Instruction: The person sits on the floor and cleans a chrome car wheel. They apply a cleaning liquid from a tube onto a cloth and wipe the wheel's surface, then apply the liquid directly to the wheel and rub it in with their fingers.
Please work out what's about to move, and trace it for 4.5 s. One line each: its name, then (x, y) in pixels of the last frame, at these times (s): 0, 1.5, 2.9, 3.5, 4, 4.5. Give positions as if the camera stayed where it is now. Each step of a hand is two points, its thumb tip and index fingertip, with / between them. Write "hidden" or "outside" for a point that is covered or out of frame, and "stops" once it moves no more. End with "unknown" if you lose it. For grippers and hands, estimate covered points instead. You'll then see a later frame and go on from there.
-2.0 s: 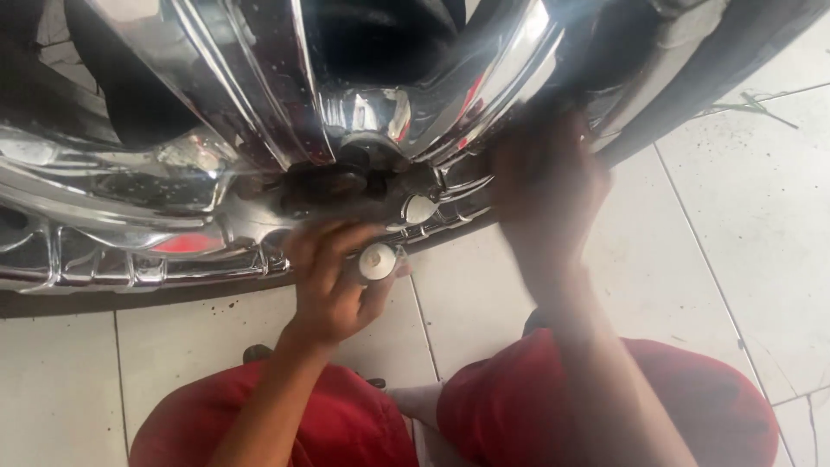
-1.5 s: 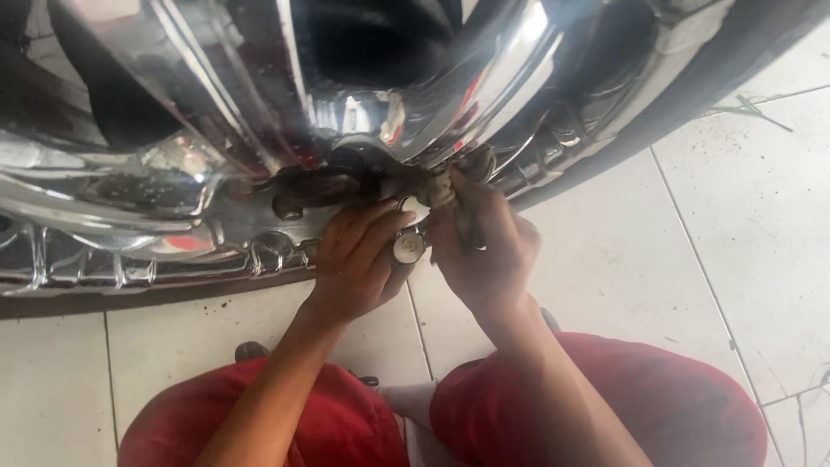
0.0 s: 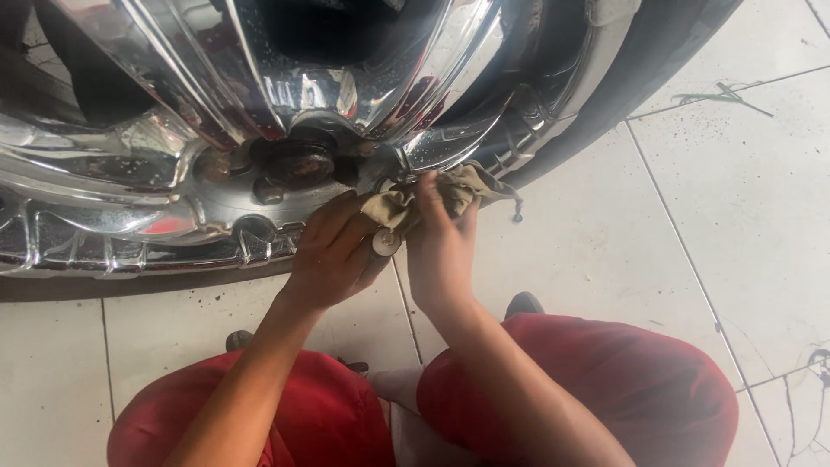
green KIT polish tube: (385, 244) (375, 253) (340, 246) (339, 240) (341, 238) (349, 239)
dirty beige cloth: (438, 197) (448, 206) (445, 213) (480, 176) (499, 160) (444, 201)
left hand: (395, 245)/(391, 223) (388, 247)/(385, 237) (365, 251)/(343, 214) (358, 242)/(346, 225) (361, 243)/(348, 231) (364, 241)/(353, 223)
right hand: (431, 183)/(440, 172) (412, 228)/(418, 207) (403, 235)/(401, 220) (446, 198)/(480, 154) (457, 183)/(475, 152) (416, 223)/(417, 195)

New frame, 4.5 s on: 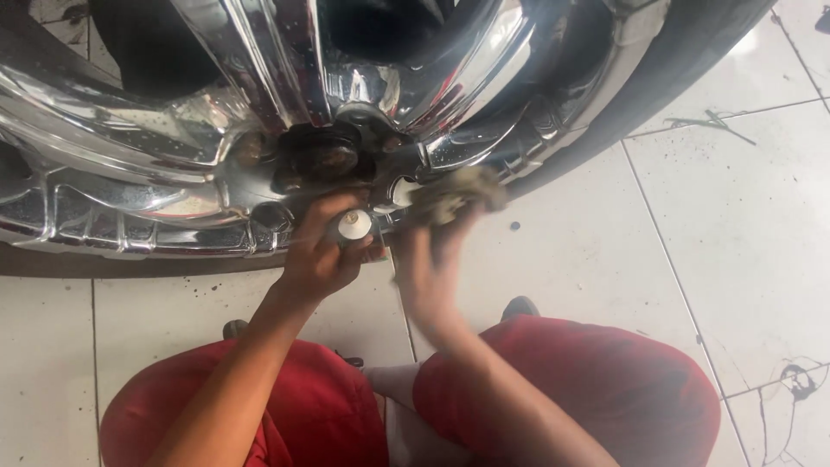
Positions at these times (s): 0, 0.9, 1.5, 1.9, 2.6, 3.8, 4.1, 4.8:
green KIT polish tube: (357, 231) (354, 226) (353, 233) (352, 228) (345, 225) (354, 229) (351, 225) (368, 319)
dirty beige cloth: (454, 197) (431, 202) (417, 207) (414, 201) (399, 201) (486, 174) (389, 204) (431, 344)
left hand: (372, 234)/(361, 216) (375, 234)/(362, 209) (371, 238)/(363, 214) (373, 236)/(362, 211) (364, 230)/(354, 215) (369, 235)/(360, 216) (367, 232)/(361, 205) (352, 302)/(372, 295)
right hand: (425, 218)/(429, 190) (401, 236)/(430, 191) (408, 240)/(432, 189) (413, 234)/(445, 185) (404, 235)/(435, 185) (459, 198)/(493, 161) (399, 225)/(412, 187) (432, 307)/(432, 304)

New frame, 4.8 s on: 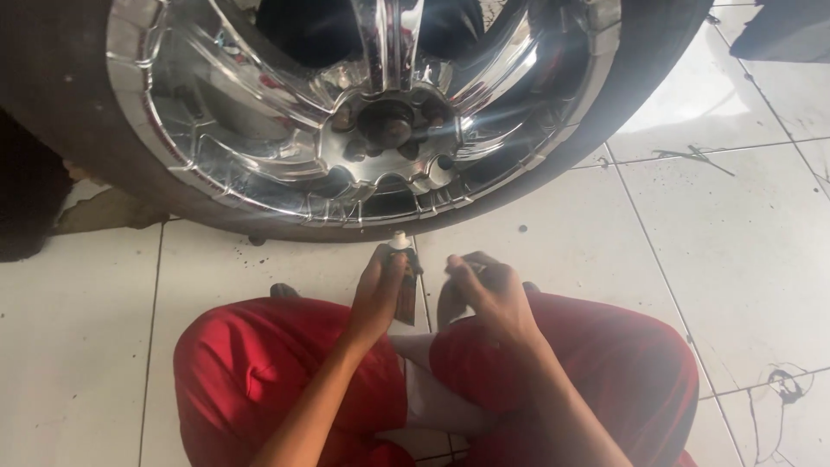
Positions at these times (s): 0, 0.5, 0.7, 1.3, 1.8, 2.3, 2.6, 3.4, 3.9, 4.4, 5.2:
green KIT polish tube: (405, 275) (426, 257) (444, 260) (439, 266) (421, 276) (425, 276) (423, 280) (387, 256) (385, 253) (375, 248) (384, 250)
dirty beige cloth: (453, 298) (433, 314) (453, 303) (455, 300) (456, 295) (455, 297) (459, 296) (461, 271) (462, 259) (481, 201) (489, 211)
left hand: (396, 257)/(408, 260) (413, 271)/(423, 271) (421, 275)/(423, 278) (425, 279)/(422, 274) (420, 277)/(422, 281) (423, 278)/(425, 283) (421, 282)/(429, 288) (390, 256)/(393, 251) (389, 255)/(392, 250) (379, 249)/(384, 244) (387, 252)/(389, 251)
right hand: (456, 264)/(454, 271) (426, 291)/(420, 289) (439, 273)/(436, 278) (437, 283)/(434, 282) (432, 294)/(434, 288) (432, 292)/(433, 284) (433, 289)/(436, 278) (486, 217)/(498, 169) (461, 241)/(462, 208) (481, 189)/(481, 171) (494, 214)/(485, 177)

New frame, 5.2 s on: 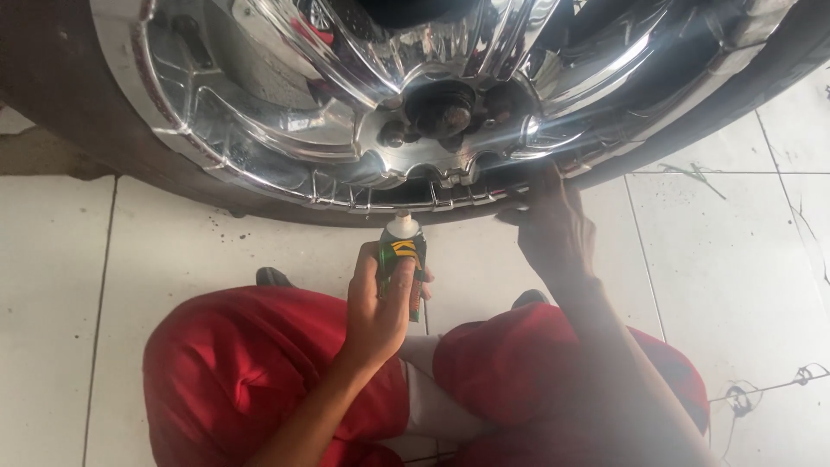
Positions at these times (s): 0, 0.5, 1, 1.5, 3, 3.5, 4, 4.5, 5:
green KIT polish tube: (403, 257) (414, 260) (419, 264) (408, 258) (348, 257) (324, 251) (320, 246) (317, 247) (326, 245)
dirty beige cloth: (517, 217) (527, 248) (491, 262) (461, 244) hidden (386, 248) (382, 254) (386, 254) (378, 266)
left hand: (408, 261)/(407, 258) (417, 266)/(416, 260) (422, 269)/(422, 261) (415, 263)/(413, 257) (360, 259)/(349, 244) (334, 250)/(326, 241) (326, 245)/(318, 238) (325, 245)/(317, 235) (332, 244)/(326, 237)
right hand: (521, 220)/(520, 177) (518, 241)/(542, 168) (485, 258)/(497, 201) (461, 267)/(465, 233) (356, 263)/(351, 223) (378, 248)/(384, 234) (377, 256)/(379, 201) (382, 243)/(396, 187) (377, 253)/(383, 184)

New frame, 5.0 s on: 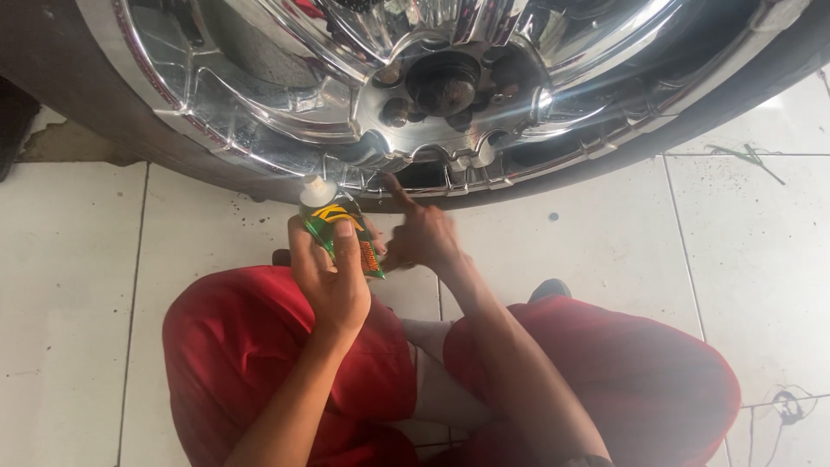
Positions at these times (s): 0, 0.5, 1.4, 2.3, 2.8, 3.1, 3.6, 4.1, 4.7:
green KIT polish tube: (338, 226) (340, 225) (339, 226) (340, 228) (342, 229) (341, 227) (421, 238) (445, 257) (456, 274)
dirty beige cloth: (396, 250) (402, 240) (418, 235) (428, 237) (432, 237) (431, 239) (479, 268) (526, 256) (505, 288)
left hand: (344, 225)/(338, 218) (348, 225)/(341, 221) (349, 226)/(343, 220) (348, 226)/(344, 218) (351, 227)/(347, 219) (350, 226)/(349, 220) (434, 244)/(428, 228) (460, 270)/(458, 270) (461, 285)/(470, 282)
right hand: (395, 238)/(400, 168) (397, 237)/(397, 171) (421, 231)/(418, 169) (431, 228)/(447, 161) (434, 220)/(438, 162) (436, 224)/(444, 160) (474, 285)/(478, 256) (543, 259)/(542, 219) (486, 289)/(496, 241)

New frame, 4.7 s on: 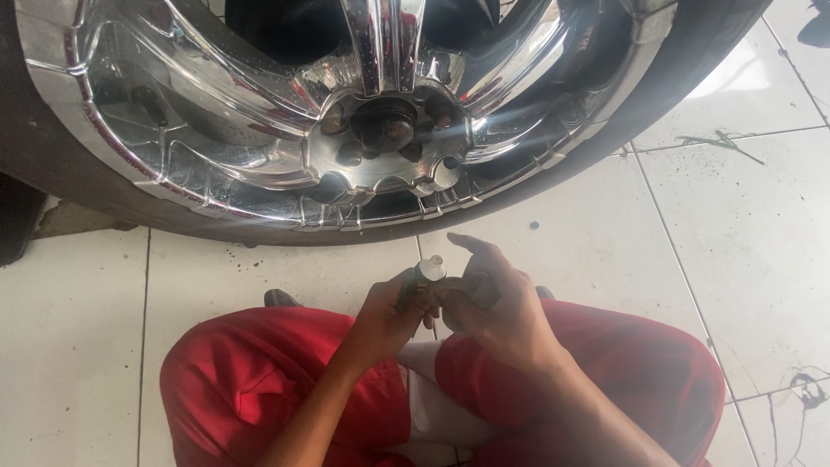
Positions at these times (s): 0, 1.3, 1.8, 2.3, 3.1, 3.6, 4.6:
green KIT polish tube: (421, 283) (432, 305) (432, 306) (431, 309) (431, 309) (422, 303) (363, 287)
dirty beige cloth: (464, 291) (467, 316) (466, 317) (468, 319) (466, 321) (454, 325) (451, 241)
left hand: (431, 293)/(440, 289) (416, 305)/(430, 310) (417, 308)/(419, 317) (415, 309)/(418, 317) (415, 308)/(417, 321) (407, 303)/(416, 315) (336, 279)/(366, 273)
right hand: (445, 294)/(452, 247) (437, 314)/(446, 269) (436, 316)/(443, 274) (437, 315)/(442, 278) (440, 318)/(438, 281) (429, 316)/(430, 281) (452, 217)/(484, 163)

